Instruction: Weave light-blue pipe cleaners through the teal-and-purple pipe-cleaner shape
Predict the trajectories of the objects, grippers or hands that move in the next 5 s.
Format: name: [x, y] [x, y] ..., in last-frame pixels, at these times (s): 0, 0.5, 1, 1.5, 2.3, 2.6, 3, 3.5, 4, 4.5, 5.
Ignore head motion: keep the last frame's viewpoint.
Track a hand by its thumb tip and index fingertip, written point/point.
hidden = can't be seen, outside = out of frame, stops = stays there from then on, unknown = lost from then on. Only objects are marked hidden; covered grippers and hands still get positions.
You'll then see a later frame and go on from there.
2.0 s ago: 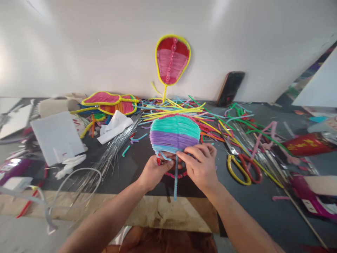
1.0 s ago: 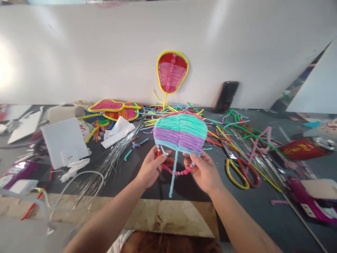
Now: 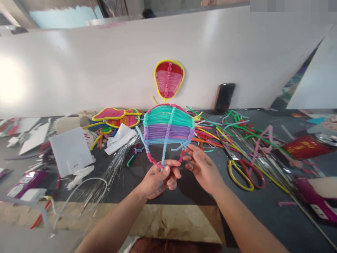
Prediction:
teal-and-purple pipe-cleaner fan: [168, 132] [179, 139] [176, 140] [169, 134] [183, 145] [170, 149] [167, 146] [166, 147] [164, 148] [163, 147] [168, 148]
light-blue pipe cleaner: [141, 136] [154, 142] [155, 140] [152, 147] [196, 160] [194, 158] [191, 151] [196, 152] [194, 156] [189, 154] [193, 153]
left hand: [170, 166]/[178, 163] [173, 167]/[174, 155] [163, 154]/[167, 152] [162, 156]/[164, 150] [163, 159]/[157, 148] [162, 154]/[163, 156] [158, 151]/[159, 155] [166, 159]/[165, 155] [165, 158]/[163, 154] [166, 158]/[164, 154] [168, 159]/[167, 156]
right hand: [194, 151]/[191, 146] [194, 152]/[193, 153] [195, 149]/[193, 150] [188, 156]/[187, 148] [186, 160]/[181, 156] [182, 168]/[178, 162] [189, 155]/[191, 156] [190, 154]/[193, 157] [186, 158]/[189, 161] [184, 159]/[183, 154] [180, 162]/[181, 163]

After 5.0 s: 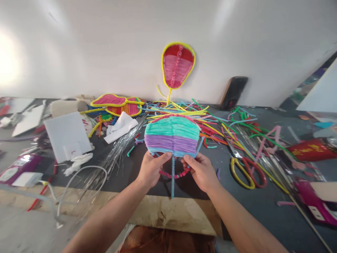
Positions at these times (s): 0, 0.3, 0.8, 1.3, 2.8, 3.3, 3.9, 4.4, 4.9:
teal-and-purple pipe-cleaner fan: [172, 141] [186, 133] [161, 175] [173, 147] [188, 134] [173, 137] [180, 141] [181, 143] [182, 143]
light-blue pipe cleaner: [199, 148] [212, 145] [201, 205] [216, 164] [212, 143] [198, 145] [185, 154] [183, 155] [182, 155]
left hand: [172, 152]/[171, 149] [161, 147]/[156, 140] unknown
right hand: [184, 156]/[185, 157] [195, 150]/[195, 152] [189, 176]/[185, 172] [189, 164]/[187, 165] [201, 147]/[200, 151] [202, 146]/[201, 144] [189, 156]/[187, 156] [188, 157]/[186, 159] [188, 156]/[185, 158]

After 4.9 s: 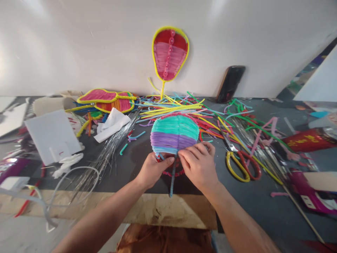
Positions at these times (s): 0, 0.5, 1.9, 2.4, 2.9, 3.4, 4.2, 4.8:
teal-and-purple pipe-cleaner fan: [175, 140] [174, 139] [171, 139] [171, 139] [167, 137] [165, 136] [169, 138] [164, 136]
light-blue pipe cleaner: [176, 153] [176, 152] [174, 151] [172, 151] [179, 148] [194, 151] [197, 151] [199, 144]
left hand: [176, 158]/[179, 153] [175, 157]/[175, 154] [173, 153]/[172, 150] [174, 155]/[173, 153] [170, 152]/[168, 148] [166, 149]/[162, 151] [168, 151]/[167, 151] [165, 148]/[162, 150]
right hand: [182, 153]/[179, 155] [180, 153]/[179, 155] [180, 154]/[176, 152] [179, 156]/[173, 154] [187, 151]/[182, 149] [183, 153]/[180, 143] [176, 155]/[175, 156] [190, 146]/[189, 148]

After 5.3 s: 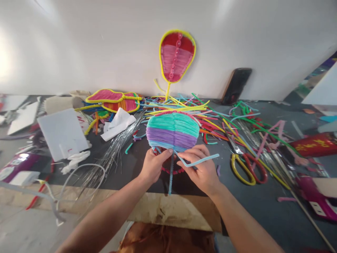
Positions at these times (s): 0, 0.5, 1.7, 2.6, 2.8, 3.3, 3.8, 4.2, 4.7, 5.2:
teal-and-purple pipe-cleaner fan: [173, 137] [179, 140] [181, 141] [173, 138] [174, 138] [175, 139] [178, 140] [176, 137] [187, 149] [193, 152]
light-blue pipe cleaner: [196, 162] [201, 160] [203, 146] [191, 143] [185, 145] [181, 150] [180, 152] [174, 144] [183, 155] [184, 152]
left hand: [173, 149]/[171, 152] [177, 153]/[176, 153] [179, 154]/[179, 155] [173, 149]/[171, 149] [173, 148]/[171, 150] [173, 149]/[173, 152] [175, 153]/[175, 154] [172, 147]/[170, 150] [178, 155]/[177, 159] [180, 158]/[179, 162]
right hand: [179, 162]/[178, 155] [183, 157]/[180, 156] [191, 155]/[190, 155] [193, 153]/[189, 145] [194, 153]/[187, 144] [193, 152]/[185, 147] [186, 154]/[183, 150] [211, 142]/[206, 139] [181, 159]/[177, 164] unknown

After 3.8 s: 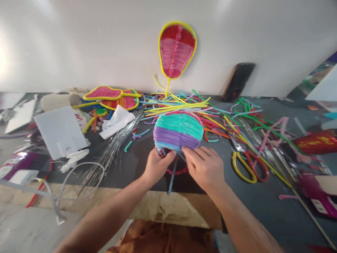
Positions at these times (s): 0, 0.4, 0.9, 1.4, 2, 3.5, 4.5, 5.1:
teal-and-purple pipe-cleaner fan: [178, 138] [176, 135] [187, 147] [193, 150] [176, 136] [181, 140] [174, 133] [184, 143]
light-blue pipe cleaner: [180, 150] [173, 142] [183, 153] [184, 150] [185, 147] [177, 153] [173, 146] [198, 181]
left hand: [175, 151]/[175, 152] [171, 145]/[169, 148] [178, 154]/[177, 157] [180, 157]/[179, 160] [174, 147]/[174, 148] [174, 150]/[175, 155] [172, 150]/[169, 150] [182, 160]/[179, 156]
right hand: [186, 152]/[183, 148] [212, 140]/[207, 137] [181, 157]/[176, 162] unknown

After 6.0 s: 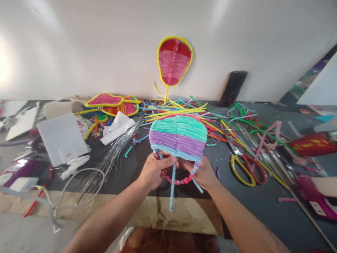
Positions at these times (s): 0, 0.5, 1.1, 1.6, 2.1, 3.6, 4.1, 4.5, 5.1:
teal-and-purple pipe-cleaner fan: [177, 144] [177, 143] [177, 142] [190, 151] [196, 149] [186, 140] [173, 144] [163, 139] [163, 135]
light-blue pipe cleaner: [196, 184] [196, 181] [188, 181] [192, 194] [176, 180] [172, 172] [169, 176] [166, 168] [164, 168]
left hand: [177, 159]/[175, 159] [177, 158]/[173, 158] [175, 157]/[170, 156] [184, 165]/[181, 160] [182, 166]/[183, 160] [181, 162]/[181, 160] [181, 164]/[179, 163] [176, 156]/[175, 157] [173, 153]/[172, 154]
right hand: [179, 159]/[178, 164] [180, 162]/[176, 162] [207, 145]/[192, 151] [183, 161]/[182, 163] [185, 158]/[181, 157] [185, 155]/[186, 161] [185, 157]/[181, 161] [177, 172]/[178, 163] [176, 171]/[173, 161]

